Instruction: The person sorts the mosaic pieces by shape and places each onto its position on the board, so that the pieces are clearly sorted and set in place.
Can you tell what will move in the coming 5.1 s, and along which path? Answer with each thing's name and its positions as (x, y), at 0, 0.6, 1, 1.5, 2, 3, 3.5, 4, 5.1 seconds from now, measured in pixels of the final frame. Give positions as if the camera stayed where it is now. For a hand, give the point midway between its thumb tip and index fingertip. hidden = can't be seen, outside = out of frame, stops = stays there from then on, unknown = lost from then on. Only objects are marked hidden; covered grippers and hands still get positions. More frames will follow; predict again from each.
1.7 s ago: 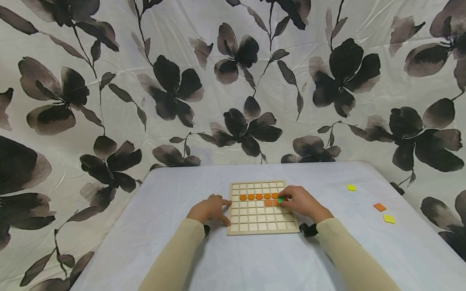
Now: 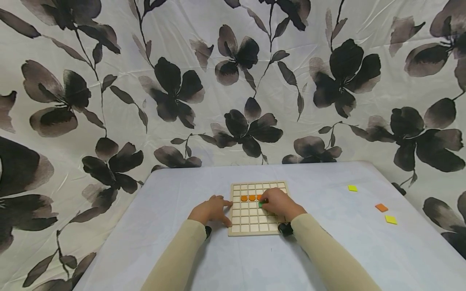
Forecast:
right hand: (254, 203) (252, 204) (253, 205) (262, 203) (279, 201) (318, 200) (339, 200) (354, 201) (371, 208)

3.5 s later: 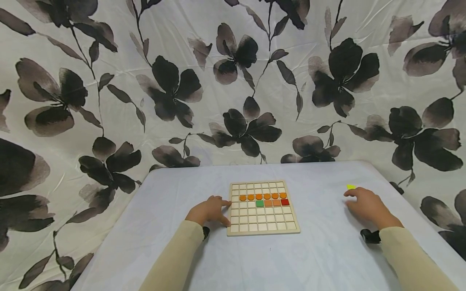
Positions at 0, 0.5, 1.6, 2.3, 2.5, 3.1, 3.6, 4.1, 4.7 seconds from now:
orange square tile: hidden hidden (376, 206) (367, 205) (362, 204) (338, 200) (315, 199) (297, 199) (280, 200)
right hand: (337, 199) (352, 200) (369, 208) (361, 205) (354, 204) (329, 200) (306, 199) (288, 199) (273, 197)

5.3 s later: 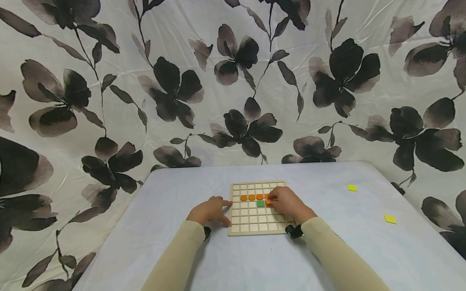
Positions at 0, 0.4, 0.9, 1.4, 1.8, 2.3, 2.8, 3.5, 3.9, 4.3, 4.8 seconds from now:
orange square tile: (269, 201) (260, 202) (255, 204) stops
right hand: (261, 199) (252, 201) (246, 203) (244, 204) (244, 204) (244, 204) (246, 203) (269, 200) (284, 201) (302, 202) (327, 207)

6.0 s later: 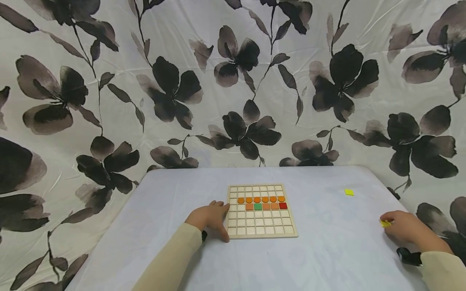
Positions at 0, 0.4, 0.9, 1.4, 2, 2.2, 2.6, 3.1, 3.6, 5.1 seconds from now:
yellow square tile: (385, 223) (382, 223) (379, 222) (358, 215) (330, 208) (321, 205) (309, 205) (296, 203) (284, 204) (248, 207)

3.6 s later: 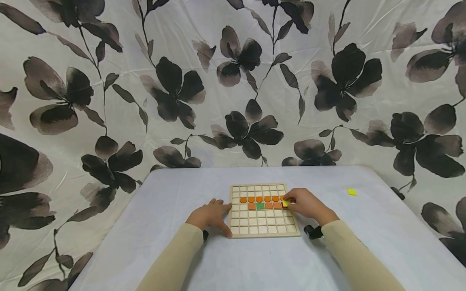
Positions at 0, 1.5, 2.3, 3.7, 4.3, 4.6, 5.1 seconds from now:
yellow square tile: (286, 204) (250, 206) (243, 208) stops
right hand: (278, 202) (243, 204) (237, 206) (254, 199) (276, 191) (288, 188) (308, 187)

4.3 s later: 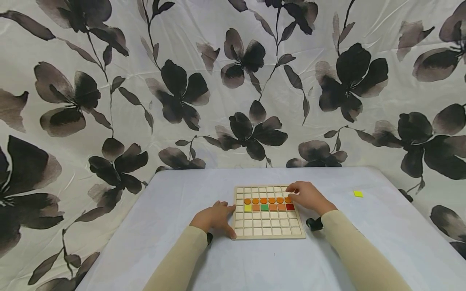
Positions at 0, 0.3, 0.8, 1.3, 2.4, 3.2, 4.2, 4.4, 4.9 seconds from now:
yellow square tile: (358, 193) (358, 193) (358, 193) hidden (357, 193) (348, 195) (326, 193) (322, 193) (307, 194)
right hand: (280, 192) (293, 190) (313, 188) (332, 190) (350, 194) (341, 195) (317, 192) (313, 193) (298, 195)

